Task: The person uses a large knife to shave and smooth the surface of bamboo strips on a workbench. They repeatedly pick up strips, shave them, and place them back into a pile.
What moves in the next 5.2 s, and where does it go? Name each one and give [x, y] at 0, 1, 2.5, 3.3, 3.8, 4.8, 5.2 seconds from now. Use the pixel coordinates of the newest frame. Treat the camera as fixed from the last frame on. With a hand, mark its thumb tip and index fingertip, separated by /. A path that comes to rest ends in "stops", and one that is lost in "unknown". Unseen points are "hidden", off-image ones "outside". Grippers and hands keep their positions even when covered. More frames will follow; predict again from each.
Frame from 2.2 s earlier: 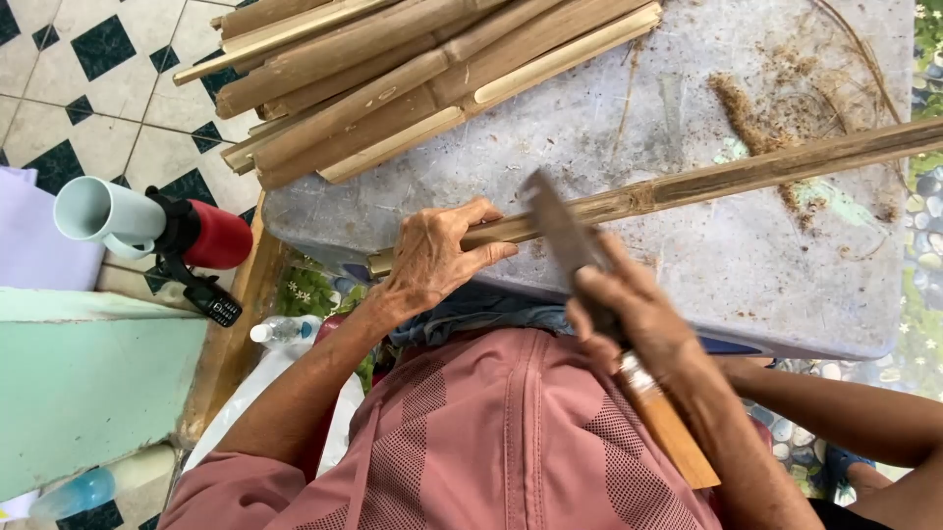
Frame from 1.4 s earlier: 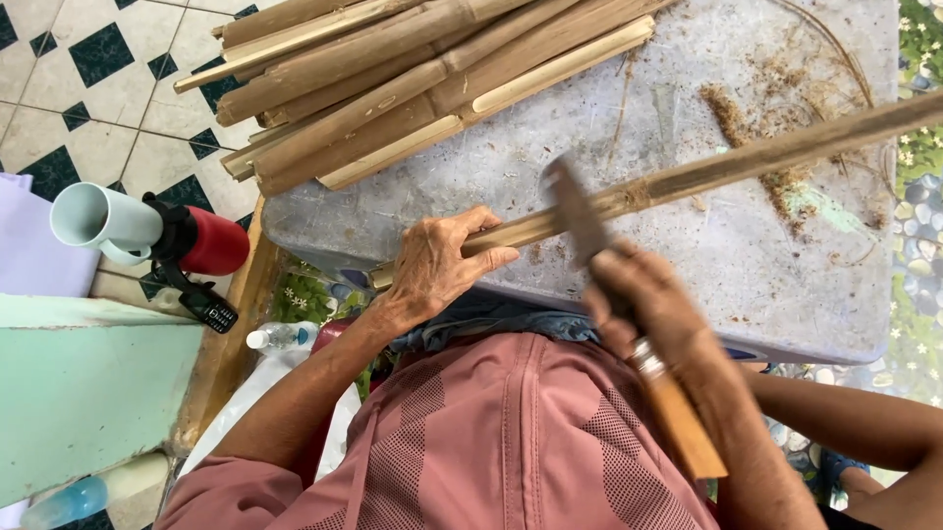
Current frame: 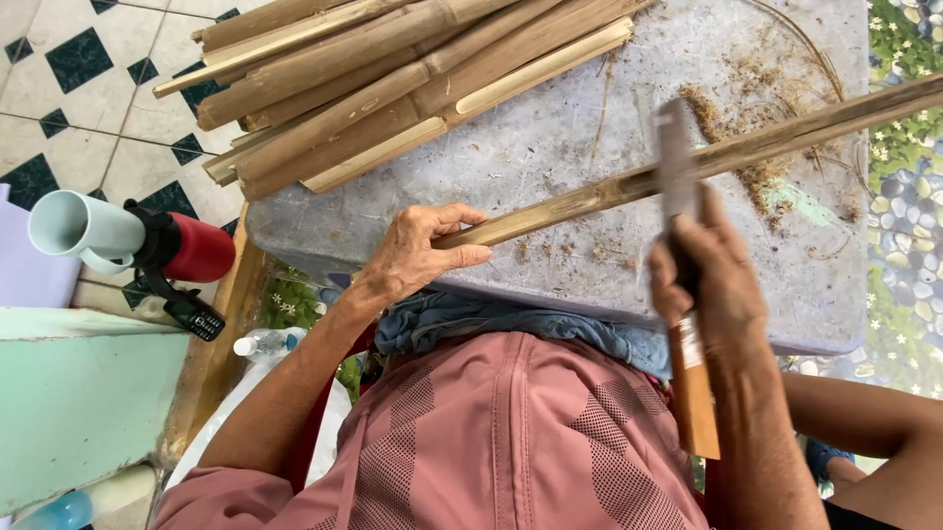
large knife with wooden handle: [684, 280] [611, 328] [652, 317] [664, 305] [704, 299] [827, 286] [652, 317]
long split bamboo strip: [641, 183] [680, 175] [655, 182] [650, 183] [621, 196] [579, 203] [603, 203]
left hand: [492, 248]/[490, 222] [519, 249]/[516, 217] [507, 249]/[508, 226] [507, 245]/[508, 226] [492, 249]/[493, 228] [480, 252]/[483, 227] [486, 255]/[489, 237]
right hand: [688, 224]/[694, 168] [578, 274]/[569, 208] [641, 256]/[648, 191] [651, 249]/[653, 182] [690, 237]/[688, 179] [863, 212]/[871, 154] [638, 268]/[644, 200]

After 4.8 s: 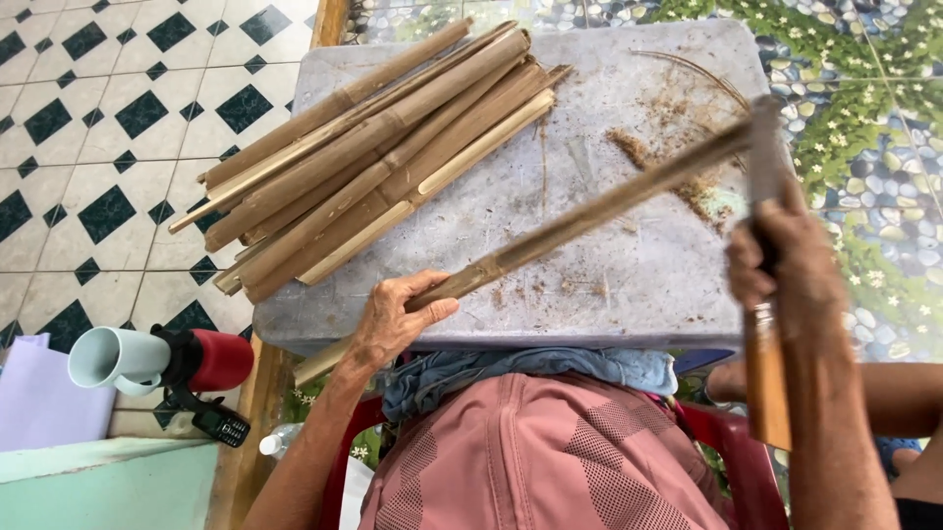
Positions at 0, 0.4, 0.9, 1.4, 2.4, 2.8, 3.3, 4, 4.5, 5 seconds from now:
large knife with wooden handle: [763, 272] [617, 332] [819, 252] [598, 314] [561, 360] [569, 349] [616, 307] [636, 304] [597, 332] [616, 315]
long split bamboo strip: [533, 246] [553, 242] [544, 247] [572, 213] [551, 195] [558, 196] [586, 193] [602, 193] [600, 192] [612, 195]
left hand: [456, 306]/[456, 284] [461, 308]/[463, 292] [451, 312]/[455, 300] [460, 309]/[468, 287] [460, 316]/[477, 283] [460, 315]/[475, 280] [462, 321]/[479, 285] [464, 315]/[483, 277] [466, 315]/[486, 277] [467, 332]/[487, 293]
right hand: [765, 204]/[760, 156] [589, 292]/[586, 232] [838, 181]/[842, 148] [568, 266]/[559, 222] [524, 321]/[516, 268] [532, 313]/[525, 257] [584, 262]/[581, 208] [609, 248]/[611, 205] [562, 285]/[554, 239] [590, 265]/[591, 220]

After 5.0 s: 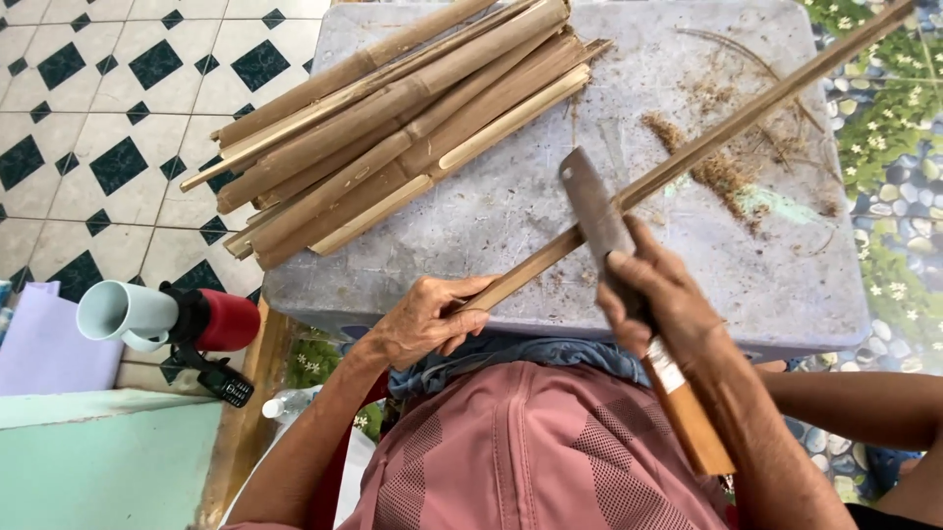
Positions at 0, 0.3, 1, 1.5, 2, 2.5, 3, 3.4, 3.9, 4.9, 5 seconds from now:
large knife with wooden handle: [639, 312] [655, 308] [635, 311] [648, 301] [711, 269] [635, 317] [617, 318] [648, 294] [668, 298] [702, 265] [701, 264]
long split bamboo strip: [648, 184] [649, 182] [653, 179] [653, 189] [652, 185] [462, 115] [388, 116] [408, 145] [461, 187] [482, 254] [482, 263]
left hand: [481, 316]/[505, 278] [480, 314]/[500, 276] [475, 316]/[501, 283] [476, 318]/[502, 291] [477, 320]/[491, 314] [475, 284]/[471, 235] [518, 180]/[504, 161] [555, 181]/[546, 176] [586, 264]/[595, 253] [502, 251]/[501, 238] [488, 259]/[499, 240]
right hand: [618, 257]/[622, 209] [632, 249]/[641, 199] [618, 261]/[628, 211] [630, 248]/[645, 198] [728, 207]/[721, 199] [604, 261]/[577, 221] [598, 284]/[592, 203] [640, 244]/[632, 211] [666, 234]/[676, 244] [706, 220]/[697, 202] [706, 218]/[694, 203]

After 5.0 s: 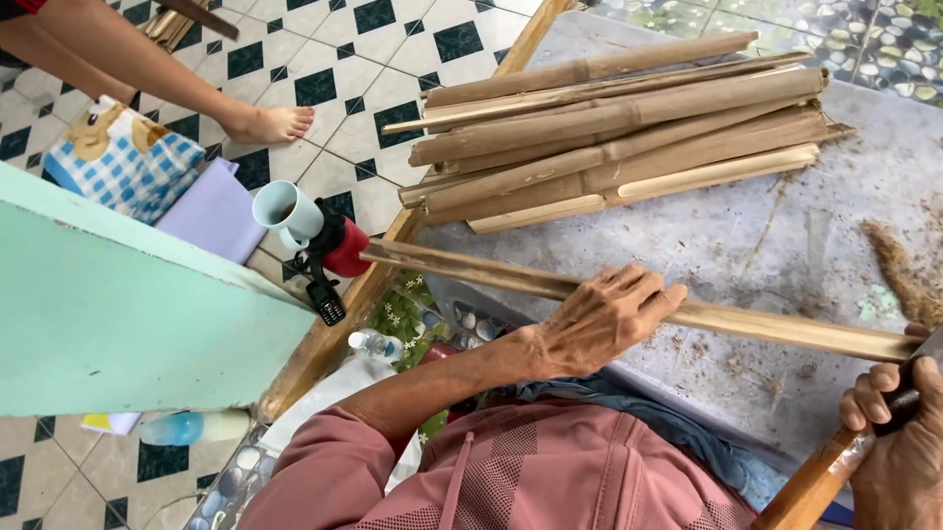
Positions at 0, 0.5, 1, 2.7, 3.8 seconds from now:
large knife with wooden handle: [891, 408] [888, 408] [887, 408] [927, 462] [873, 442]
long split bamboo strip: [634, 300] [637, 306] [633, 308] [648, 315] [675, 313]
left hand: [654, 301]/[678, 289] [650, 316]/[669, 293] [647, 332]/[667, 295] [662, 339]/[670, 307] [672, 333]/[672, 304]
right hand: [922, 361]/[912, 338] [910, 357]/[898, 333] [910, 357]/[895, 333] outside/[931, 400] [858, 382]/[881, 328]

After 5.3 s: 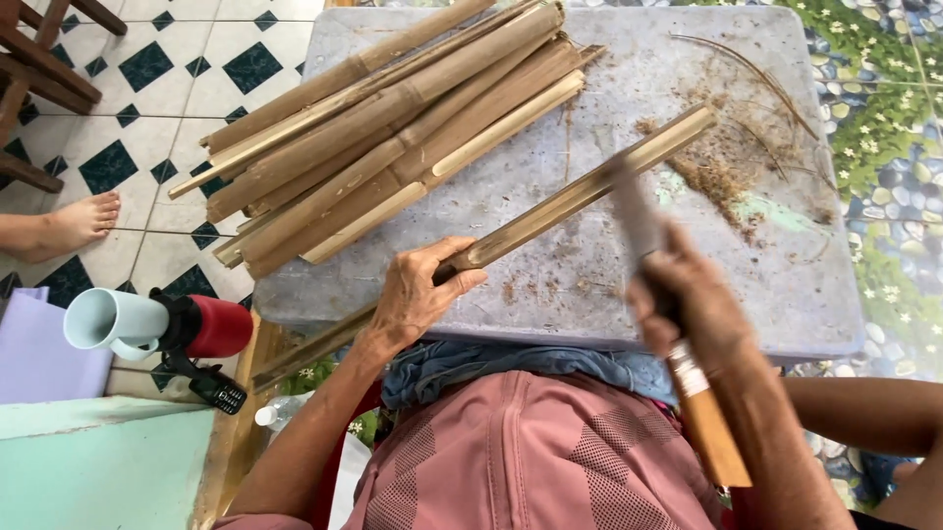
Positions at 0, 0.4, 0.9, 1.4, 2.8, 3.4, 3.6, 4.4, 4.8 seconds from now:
large knife with wooden handle: [669, 321] [630, 328] [639, 320] [691, 294] [707, 287] [576, 353] [583, 350] [580, 341] [581, 339]
long split bamboo strip: [489, 249] [493, 256] [492, 253] [474, 261] [486, 271] stops
left hand: [485, 274]/[478, 248] [491, 274]/[485, 248] [488, 273]/[482, 248] [479, 277]/[472, 254] [491, 285]/[483, 257] [498, 286]/[491, 270] [498, 286]/[490, 271] [501, 283]/[486, 264] [496, 283]/[485, 262]
right hand: [653, 257]/[661, 214] [603, 283]/[596, 225] [618, 272]/[615, 216] [680, 241]/[675, 186] [694, 231]/[691, 191] [542, 304]/[520, 293] [543, 297]/[523, 295] [546, 283]/[532, 283] [542, 284]/[527, 287]

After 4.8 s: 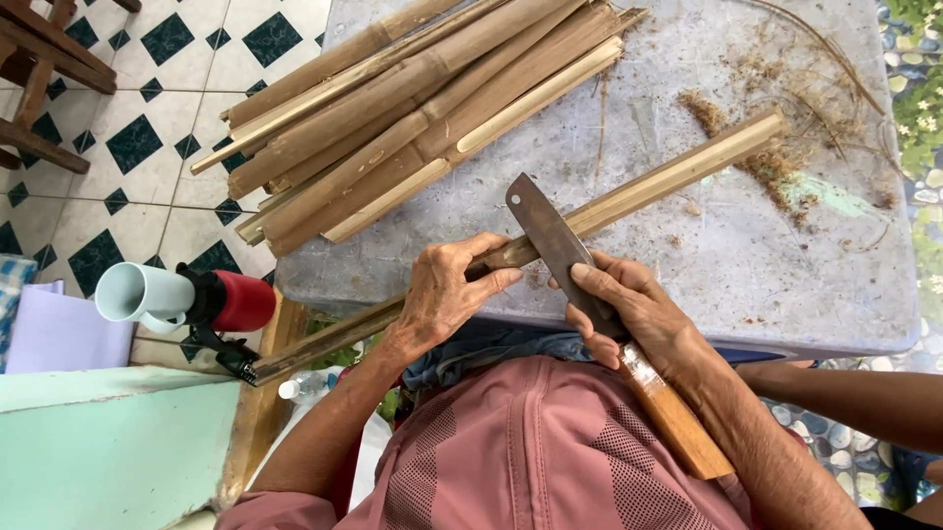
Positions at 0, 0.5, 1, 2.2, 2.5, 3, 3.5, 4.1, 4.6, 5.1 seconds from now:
large knife with wooden handle: [611, 328] [662, 314] [688, 292] [617, 342] [631, 335] [660, 320] [777, 281] [628, 327] [632, 315] [879, 263]
long split bamboo strip: [519, 250] [504, 255] [495, 248] [555, 228] [555, 228] [548, 231] [517, 252] [520, 235] stops
left hand: [522, 267]/[511, 244] [510, 271]/[501, 245] [502, 262]/[507, 232] [521, 267]/[522, 221] [517, 269]/[517, 225] [513, 270]/[515, 225] [501, 286]/[505, 234] [507, 258]/[504, 232] [503, 257]/[505, 239] [496, 262]/[487, 238]
right hand: [571, 270]/[555, 271] [636, 250]/[619, 259] [676, 229]/[658, 196] [590, 289]/[579, 220] [602, 286]/[586, 225] [625, 272]/[615, 203] [784, 213]/[770, 160] [592, 270]/[587, 210] [609, 263]/[599, 209] [879, 186]/[886, 153]

